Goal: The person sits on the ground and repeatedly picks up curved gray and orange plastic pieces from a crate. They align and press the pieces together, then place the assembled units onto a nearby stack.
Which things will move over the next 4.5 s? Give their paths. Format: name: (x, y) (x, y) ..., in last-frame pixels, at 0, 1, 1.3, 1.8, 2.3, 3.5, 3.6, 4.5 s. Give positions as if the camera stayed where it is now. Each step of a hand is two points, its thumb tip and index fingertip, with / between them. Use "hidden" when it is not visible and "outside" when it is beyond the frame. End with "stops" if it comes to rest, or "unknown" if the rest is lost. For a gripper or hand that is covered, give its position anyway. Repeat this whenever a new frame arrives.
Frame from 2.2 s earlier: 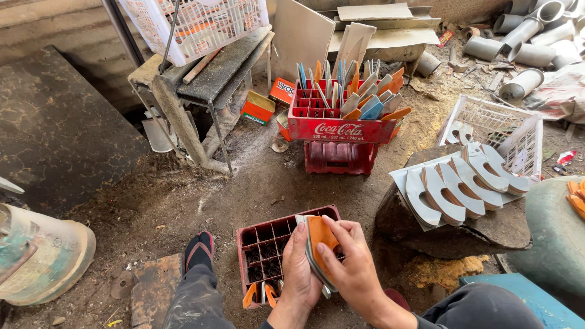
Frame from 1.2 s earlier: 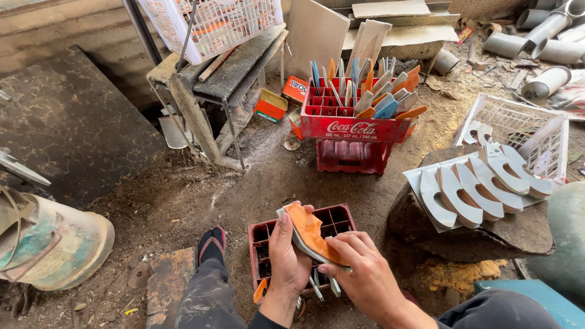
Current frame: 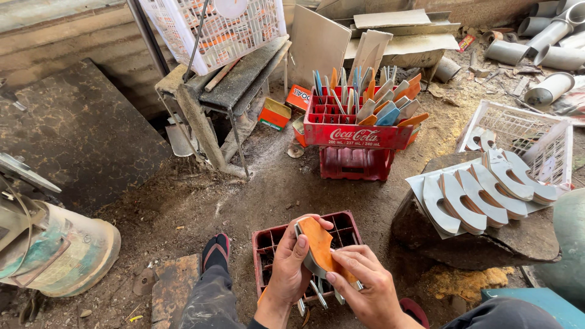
curved gray and orange plastic piece set: (317, 247) (294, 252) (292, 258) (291, 265) (292, 265) (293, 261) stops
left hand: (301, 235)/(316, 218) (260, 216)/(281, 203) (261, 221)/(281, 212) (266, 225)/(283, 216) (266, 224)/(288, 216) (268, 224)/(286, 212) (268, 221)/(286, 212) (272, 221)/(294, 211)
right hand: (329, 276)/(332, 253) (319, 291)/(328, 238) (316, 300)/(324, 250) (319, 299)/(309, 265) (324, 292)/(312, 276) (322, 283)/(312, 276) (320, 283)/(311, 277) (320, 295)/(304, 277)

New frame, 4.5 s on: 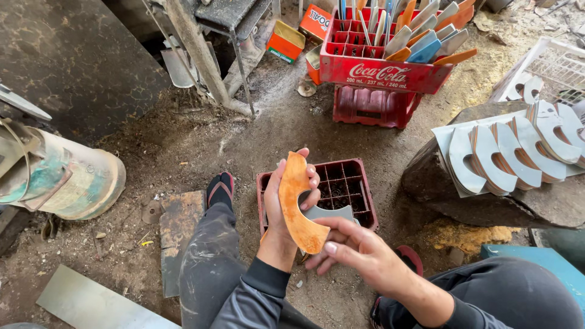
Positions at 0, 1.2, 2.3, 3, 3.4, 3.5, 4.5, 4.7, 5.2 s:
curved gray and orange plastic piece set: (297, 207) (317, 209) (311, 189) (317, 194) (317, 198) (317, 198) (310, 197) (301, 199) (303, 201)
left hand: (282, 161)/(306, 152) (296, 169)/(327, 175) (281, 157)/(311, 147) (298, 172)/(322, 158) (300, 175)/(322, 162) (299, 175)/(323, 163) (287, 168)/(317, 160) (276, 163)/(305, 155) (303, 173)/(309, 158)
right hand: (329, 243)/(312, 222) (342, 213)/(335, 215) (319, 220)/(330, 199) (318, 223)/(328, 203) (318, 227)/(326, 206) (318, 227)/(326, 206) (312, 238)/(322, 205) (310, 244)/(318, 208) (311, 246)/(315, 213)

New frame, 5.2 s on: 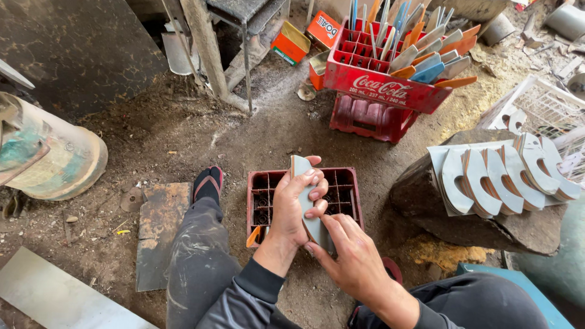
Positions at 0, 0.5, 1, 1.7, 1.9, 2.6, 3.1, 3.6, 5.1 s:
curved gray and orange plastic piece set: (307, 203) (308, 212) (305, 212) (331, 224) (326, 237) (333, 239) (349, 193) (455, 160) (451, 178)
curved gray and orange plastic piece set: hidden hidden (351, 232) (351, 232) (351, 232) (351, 232) (351, 232) (351, 232) (325, 235)
left hand: (310, 174)/(316, 160) (302, 172)/(315, 161) (297, 177)/(315, 162) (338, 179)/(334, 191) (318, 171)/(318, 199) (322, 176)/(322, 208) (295, 165)/(317, 172) (302, 170)/(318, 175) (289, 171)/(297, 173)
right hand: (310, 249)/(317, 216) (331, 249)/(321, 237) (329, 256)/(327, 246) (341, 227)/(339, 254) (333, 227)/(329, 252) (339, 232)/(337, 259) (360, 226)/(366, 213) (443, 174)/(461, 174) (334, 233)/(339, 235)

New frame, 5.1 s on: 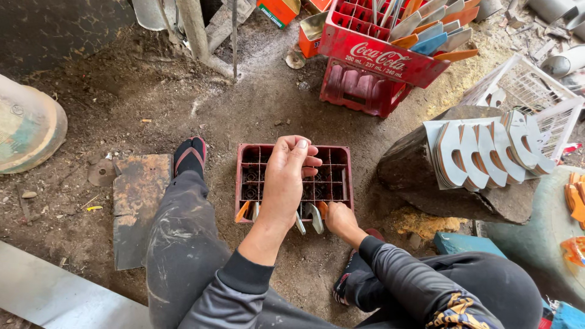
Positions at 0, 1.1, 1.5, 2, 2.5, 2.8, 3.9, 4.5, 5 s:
curved gray and orange plastic piece set: (324, 210) (330, 204) (345, 191) (411, 193) (405, 192) (402, 187) (373, 192) (367, 194) (350, 197)
left hand: (302, 144)/(309, 145) (313, 147)/(314, 149) (336, 164)/(330, 162) (368, 207)/(369, 171) (356, 163)/(368, 159) (357, 160)/(352, 150) (320, 146)/(325, 157) (323, 148)/(323, 160) (327, 155)/(326, 170)
right hand: (327, 208)/(331, 210) (337, 211)/(339, 208) (353, 188)/(359, 189) (388, 180)/(372, 181) (383, 188)/(377, 173) (361, 205)/(352, 196) (351, 226)/(348, 199) (357, 229)/(348, 200) (364, 200)/(364, 195)

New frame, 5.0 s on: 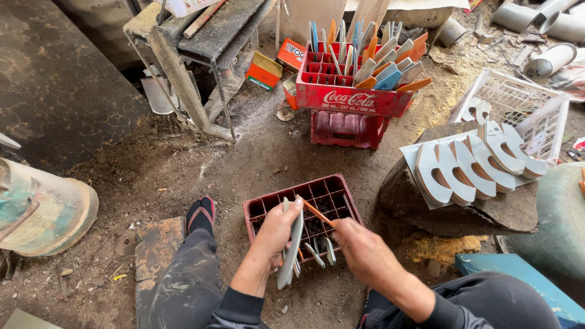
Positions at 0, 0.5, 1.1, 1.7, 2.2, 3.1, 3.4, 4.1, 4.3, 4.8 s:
curved gray and orange plastic piece set: (295, 238) (306, 222) (311, 230) stops
left hand: (298, 200)/(303, 213) (279, 191)/(297, 182) (280, 198)/(304, 186) (287, 208)/(318, 192) (283, 210)/(311, 192) (291, 212)/(317, 191) stops
right hand: (335, 236)/(336, 232) (328, 252)/(328, 235) (315, 271)/(324, 243) (322, 268)/(329, 238) (324, 259)/(328, 237) (326, 257)/(332, 232) stops

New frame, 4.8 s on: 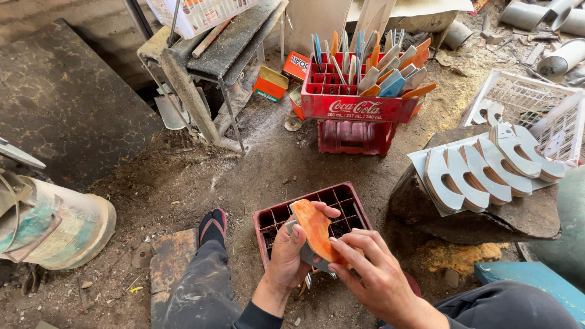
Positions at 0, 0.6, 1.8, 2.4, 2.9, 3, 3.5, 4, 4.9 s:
curved gray and orange plastic piece set: (316, 236) (316, 236) (309, 237) (302, 244) (302, 245) (301, 245) (303, 242) (305, 237) (312, 230)
left hand: (295, 226)/(321, 205) (295, 226)/(320, 208) (279, 227)/(305, 203) (263, 220)/(296, 201) (262, 218)/(299, 202) (262, 217)/(298, 201) (266, 216)/(299, 200) (266, 213)/(295, 195) (281, 208)/(312, 196)
right hand: (331, 268)/(333, 239) (333, 267)/(334, 240) (334, 266)/(345, 225) (333, 288)/(341, 240) (330, 296)/(333, 246) (330, 293)/(333, 242) (346, 254)/(338, 241) (324, 279)/(351, 213) (328, 272)/(335, 241)

